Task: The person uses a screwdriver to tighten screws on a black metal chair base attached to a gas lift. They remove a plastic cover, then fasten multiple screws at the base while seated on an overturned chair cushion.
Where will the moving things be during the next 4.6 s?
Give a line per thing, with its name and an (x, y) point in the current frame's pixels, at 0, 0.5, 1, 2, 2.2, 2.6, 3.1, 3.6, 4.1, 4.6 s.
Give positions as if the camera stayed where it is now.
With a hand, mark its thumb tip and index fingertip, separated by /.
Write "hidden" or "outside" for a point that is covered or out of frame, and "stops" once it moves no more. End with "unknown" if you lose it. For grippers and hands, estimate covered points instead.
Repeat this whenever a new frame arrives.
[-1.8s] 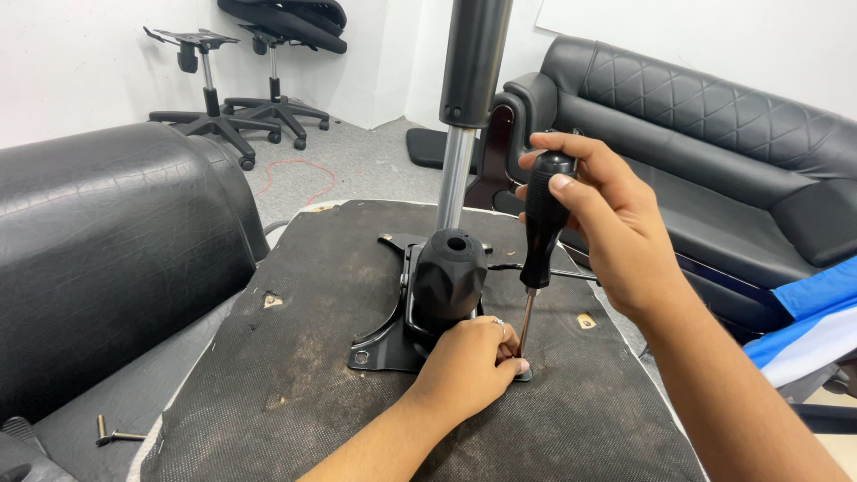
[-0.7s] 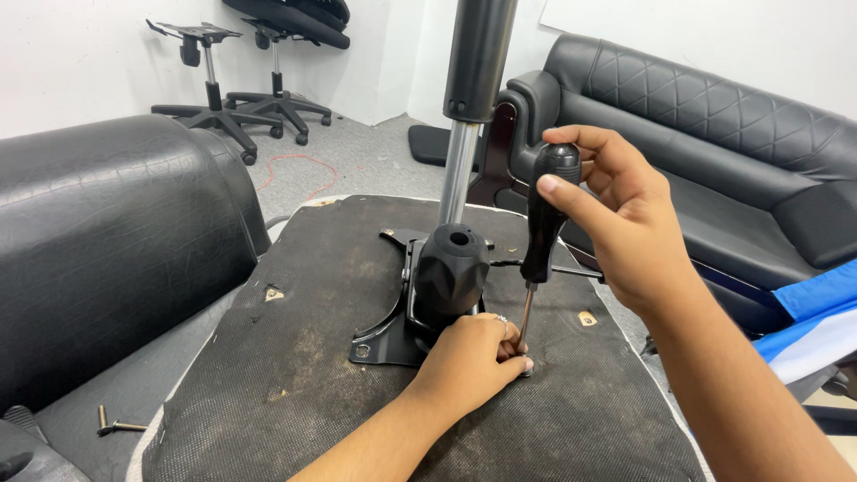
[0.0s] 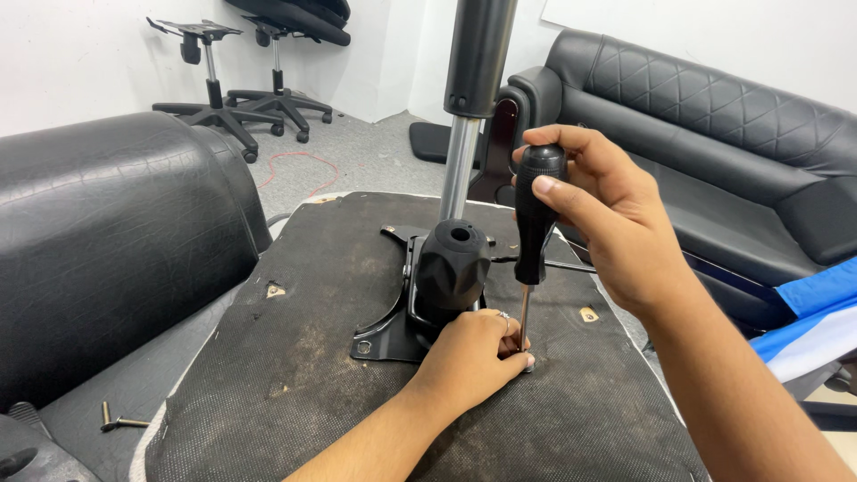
black-handled screwdriver: (533, 241) (544, 238) (540, 236) (537, 237) (536, 237) (550, 237) (547, 235) (537, 235) stops
right hand: (543, 186)/(534, 142) (536, 185)/(543, 139) (524, 191)/(538, 141) (536, 192)/(537, 136) (546, 186)/(535, 134) (541, 183)/(553, 140) (532, 185)/(549, 139) (525, 190)/(534, 141) (527, 183)/(523, 137) (536, 182)/(526, 143)

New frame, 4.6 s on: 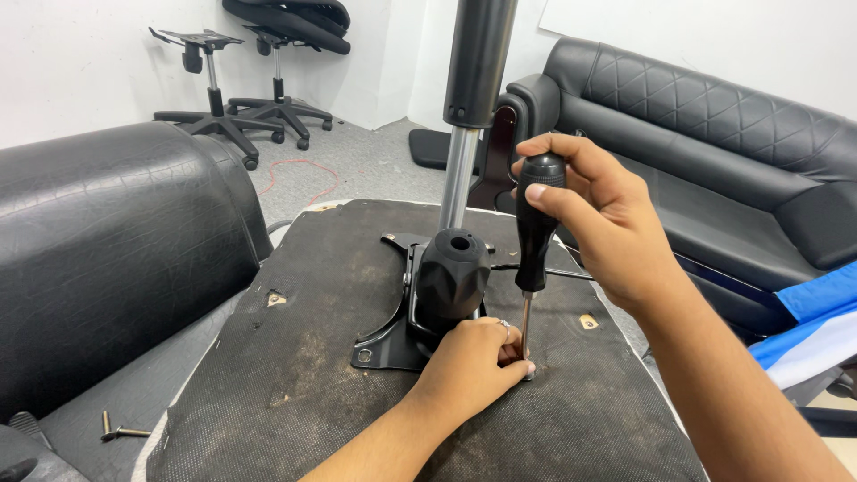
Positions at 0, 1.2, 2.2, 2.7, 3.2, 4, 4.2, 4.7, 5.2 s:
black-handled screwdriver: (533, 248) (543, 245) (535, 247) (550, 242) (551, 244) (546, 242) (542, 241) (547, 242) (555, 245)
right hand: (535, 193)/(525, 154) (535, 188)/(536, 150) (547, 187)/(531, 152) (556, 174)/(554, 143) (540, 187)/(551, 149) (549, 185)/(547, 143) (558, 181)/(545, 137) (556, 183)/(549, 141) (547, 187)/(556, 147)

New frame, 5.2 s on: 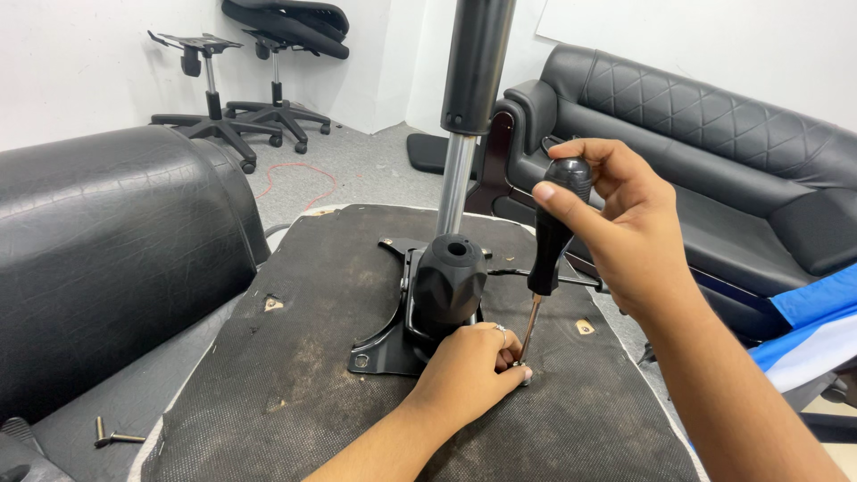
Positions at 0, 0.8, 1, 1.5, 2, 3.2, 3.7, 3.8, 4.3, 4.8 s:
right hand: (543, 194)/(551, 155) (564, 183)/(556, 150) (580, 180)/(559, 148) (581, 174)/(559, 145) (551, 193)/(556, 151) (544, 188)/(556, 157) (562, 183)/(555, 152) (550, 188)/(560, 155) (573, 176)/(550, 152) (573, 177)/(550, 148)

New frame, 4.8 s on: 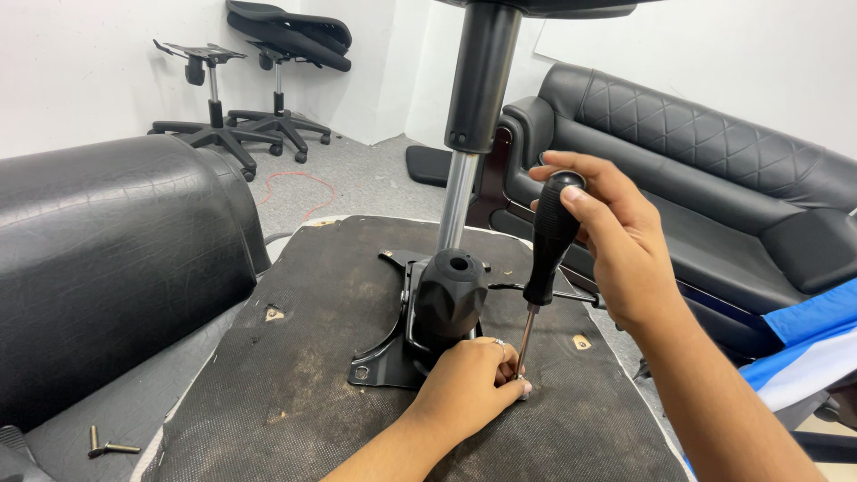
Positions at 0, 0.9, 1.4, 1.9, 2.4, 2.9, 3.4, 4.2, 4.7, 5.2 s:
right hand: (572, 195)/(550, 166) (556, 199)/(544, 175) (574, 194)/(547, 174) (565, 193)/(546, 172) (562, 197)/(551, 170) (549, 203)/(556, 172) (558, 201)/(545, 168) (550, 199)/(549, 169) (546, 207)/(549, 172) (576, 194)/(551, 169)

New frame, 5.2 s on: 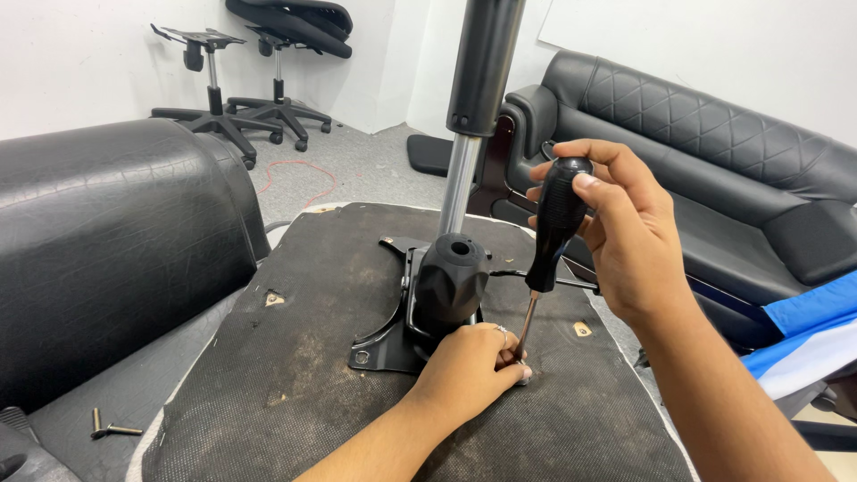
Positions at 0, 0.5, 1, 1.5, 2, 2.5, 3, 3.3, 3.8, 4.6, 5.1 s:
left hand: (529, 376)/(512, 367) (530, 373)/(513, 365) (530, 376)/(512, 370) (529, 376)/(513, 363) (529, 372)/(518, 366) (531, 371)/(516, 365) (530, 372)/(515, 367) (529, 372)/(513, 366) (529, 369)/(517, 364) (533, 378)/(517, 370) (535, 392)/(518, 378)
right hand: (584, 177)/(558, 152) (583, 174)/(561, 145) (570, 181)/(558, 146) (552, 186)/(554, 150) (527, 201)/(536, 159) (555, 183)/(546, 150) (569, 178)/(552, 145) (548, 186)/(553, 156) (549, 183)/(548, 149) (538, 192)/(541, 145) (564, 191)/(563, 147)

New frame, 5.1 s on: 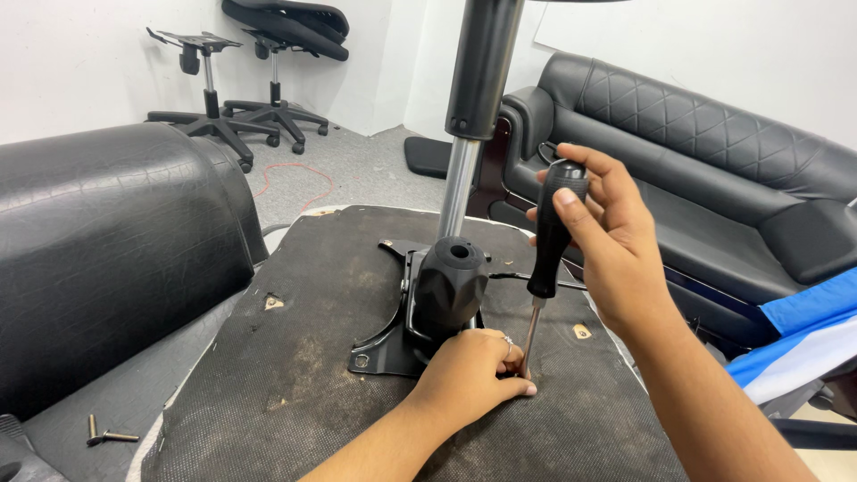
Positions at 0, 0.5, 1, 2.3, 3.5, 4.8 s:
black-handled screwdriver: (549, 254) (583, 236) (562, 247) (436, 260) (524, 255) (453, 311)
left hand: (534, 395)/(517, 381) (516, 366)/(516, 357) (464, 306)/(459, 316) (217, 296)/(191, 284) (386, 334)/(385, 322) (276, 291)/(263, 265)
right hand: (563, 196)/(561, 152) (613, 169)/(631, 127) (605, 183)/(629, 169) (477, 204)/(517, 188) (563, 198)/(592, 162) (419, 304)/(493, 283)

